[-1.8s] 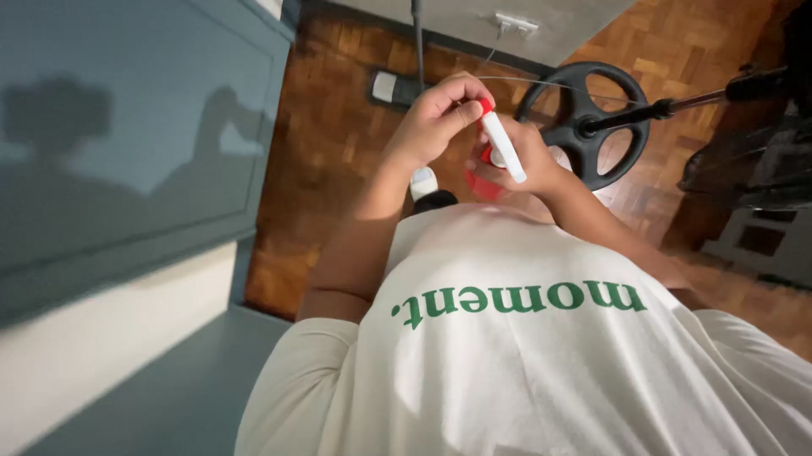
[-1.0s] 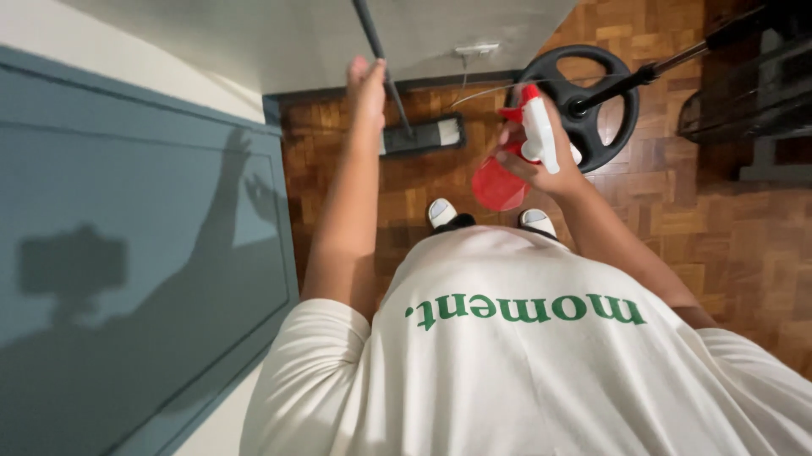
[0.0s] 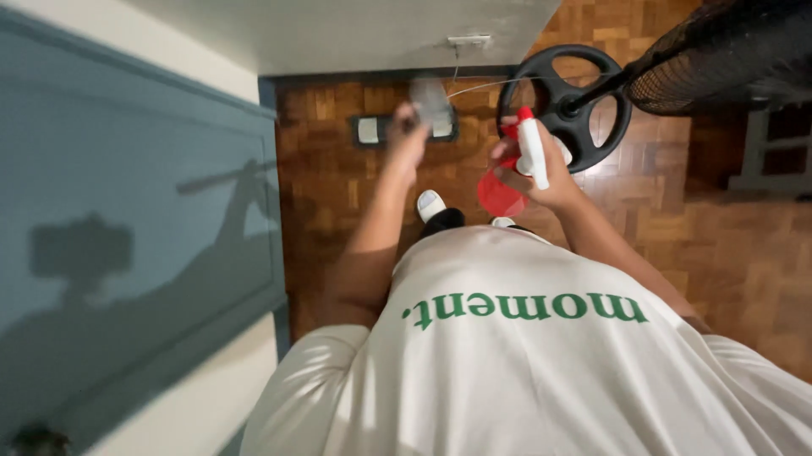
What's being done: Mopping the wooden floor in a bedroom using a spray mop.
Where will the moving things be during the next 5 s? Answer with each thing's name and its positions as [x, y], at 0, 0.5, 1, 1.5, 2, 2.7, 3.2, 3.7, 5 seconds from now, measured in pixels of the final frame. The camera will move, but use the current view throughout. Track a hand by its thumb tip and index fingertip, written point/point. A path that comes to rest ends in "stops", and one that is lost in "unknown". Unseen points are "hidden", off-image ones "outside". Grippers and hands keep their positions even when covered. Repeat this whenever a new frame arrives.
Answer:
red spray bottle with white trigger head: [516, 170] [559, 254] [540, 299] [452, 355] [443, 419] [438, 405] [427, 418] [458, 411] [792, 432]
flat mop with long gray handle: [414, 122] [470, 212] [481, 242] [477, 294] [466, 316] [462, 312] [446, 260] [486, 276] [759, 324]
left hand: [431, 118]/[423, 111] [498, 238]/[498, 240] [513, 294]/[495, 267] [459, 332]/[430, 338] [449, 396]/[434, 393] [445, 398]/[428, 387] [446, 412]/[421, 394] [463, 417]/[462, 391] [787, 443]/outside
right hand: [492, 171]/[502, 120] [541, 254]/[545, 213] [518, 302]/[520, 273] [456, 388]/[437, 337] [448, 397]/[442, 398] [453, 393]/[439, 384] [451, 332]/[455, 328] [510, 355]/[514, 345] [811, 439]/[808, 441]

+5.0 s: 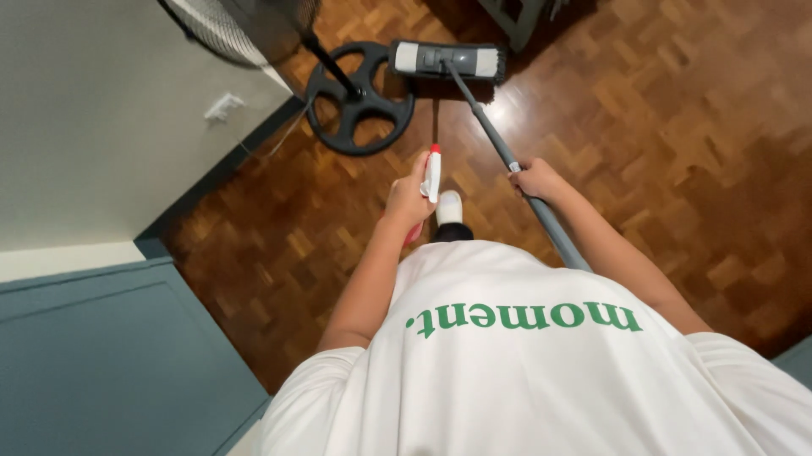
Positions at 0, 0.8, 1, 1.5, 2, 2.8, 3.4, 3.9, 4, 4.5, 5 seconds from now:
red spray bottle with white trigger head: [429, 185] outside outside outside outside outside outside outside outside outside outside
flat mop with long gray handle: [490, 129] outside outside outside outside outside outside outside outside outside outside
left hand: [433, 196]/[427, 153] outside outside outside outside outside outside outside outside outside outside
right hand: [512, 180]/[513, 183] outside outside outside outside outside outside outside outside outside outside

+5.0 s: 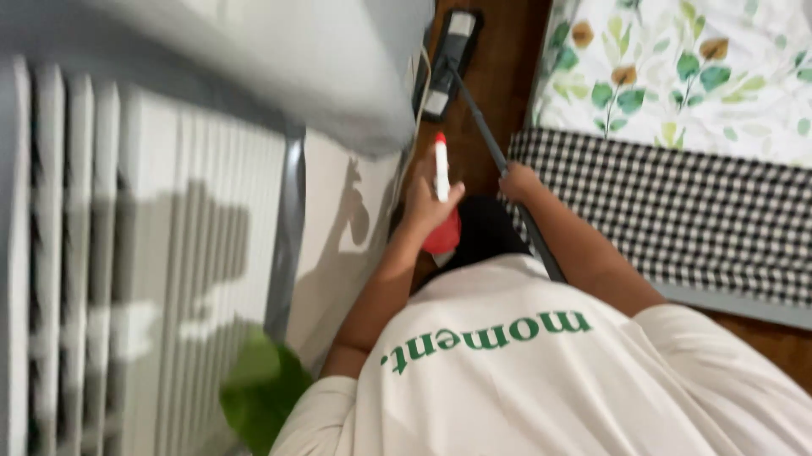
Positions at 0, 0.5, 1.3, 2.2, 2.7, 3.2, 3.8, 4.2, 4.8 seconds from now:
red spray bottle with white trigger head: [441, 193] [465, 59] outside outside outside outside outside outside outside
flat mop with long gray handle: [486, 132] [486, 76] outside outside outside outside outside outside outside
left hand: [460, 187]/[434, 144] [485, 55]/[472, 0] outside outside outside outside outside outside outside
right hand: [500, 180]/[507, 169] [505, 120]/[507, 121] outside/[557, 2] outside outside outside outside outside outside

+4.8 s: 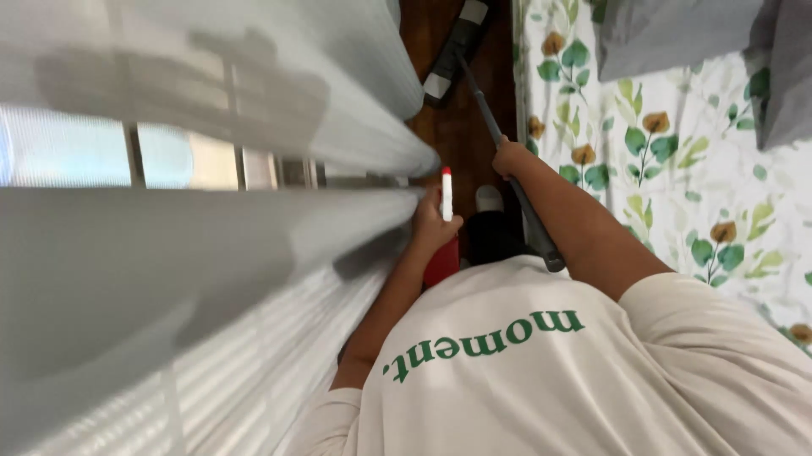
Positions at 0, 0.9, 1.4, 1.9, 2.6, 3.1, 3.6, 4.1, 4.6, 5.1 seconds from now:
red spray bottle with white trigger head: [445, 231] [450, 186] [451, 184] [446, 186] [439, 182] [432, 183] [436, 168] [437, 155] [439, 174] [450, 171]
flat mop with long gray handle: [486, 113] [471, 50] [476, 99] [444, 54] [476, 80] [489, 95] [460, 39] [497, 65] [478, 42] [500, 86]
left hand: [451, 217]/[448, 199] [458, 175]/[451, 152] [461, 172]/[455, 148] [455, 173]/[448, 150] [449, 171]/[444, 141] [441, 170]/[437, 143] [447, 159]/[439, 131] [454, 134]/[436, 113] [459, 149]/[436, 132] [473, 147]/[450, 129]
right hand: [520, 176]/[506, 156] [489, 104]/[480, 97] [518, 147]/[506, 123] [463, 93]/[459, 73] [495, 147]/[499, 112] [509, 152]/[510, 145] [470, 70]/[470, 78] [520, 111]/[529, 104] [486, 74]/[485, 75] [528, 140]/[534, 131]

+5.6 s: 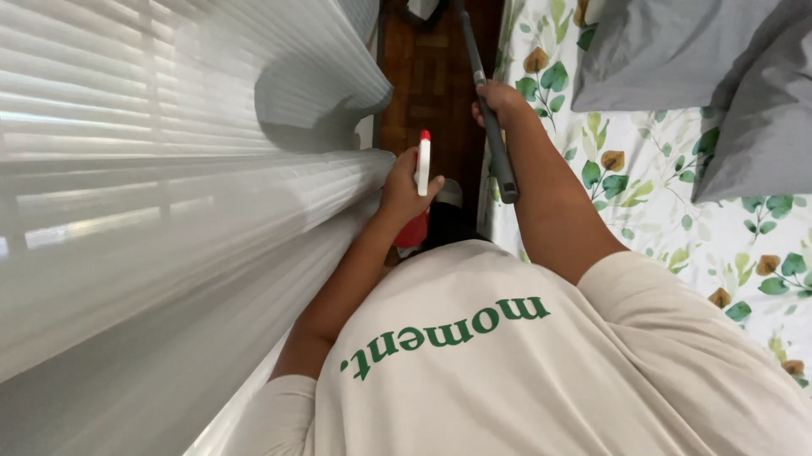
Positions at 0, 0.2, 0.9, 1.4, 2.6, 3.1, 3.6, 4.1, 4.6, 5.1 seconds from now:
red spray bottle with white trigger head: [417, 198] [410, 200] [414, 212] [408, 217] [400, 221] [412, 215] [402, 224] [401, 251] [405, 264] [408, 269]
flat mop with long gray handle: [472, 48] [466, 50] [480, 138] [477, 93] [462, 121] [465, 127] [465, 111] [453, 200] [456, 198] [459, 187]
left hand: [437, 181]/[424, 152] [430, 181]/[412, 151] [443, 196]/[421, 166] [434, 200]/[419, 174] [423, 201]/[405, 178] [430, 197]/[415, 172] [414, 210]/[409, 186] [414, 235]/[414, 213] [420, 245]/[419, 228] [421, 254]/[421, 241]
right hand: [481, 89]/[477, 88] [472, 99]/[471, 97] [499, 195]/[495, 194] [473, 135]/[473, 150] [480, 172]/[482, 160] [478, 180]/[479, 167] [469, 168]/[470, 163] [457, 255]/[462, 237] [466, 247]/[469, 231] [468, 248]/[471, 235]

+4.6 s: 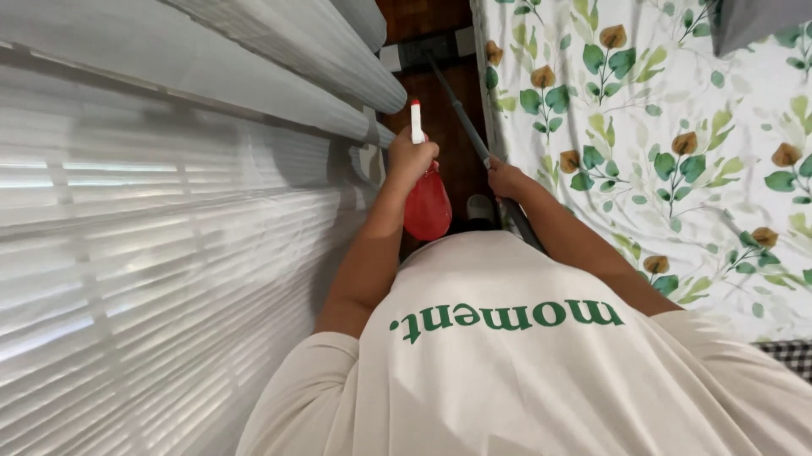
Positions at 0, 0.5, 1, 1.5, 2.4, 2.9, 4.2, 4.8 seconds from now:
red spray bottle with white trigger head: [424, 180] [428, 184] [434, 185] [410, 188] [409, 138] [415, 127] [410, 146] [407, 160]
flat mop with long gray handle: [467, 125] [469, 121] [468, 124] [463, 123] [447, 18] outside [446, 18] outside
left hand: [434, 154]/[429, 141] [437, 163]/[435, 152] [448, 165]/[443, 147] [423, 166]/[412, 145] [418, 118]/[412, 102] [423, 109]/[414, 89] [420, 128]/[415, 111] [416, 142]/[409, 124]
right hand: [488, 172]/[488, 159] [493, 181]/[493, 169] [486, 172]/[487, 159] [481, 173]/[480, 158] [474, 77]/[465, 64] [459, 34]/[455, 10] [458, 74]/[458, 65] [458, 38]/[455, 34]

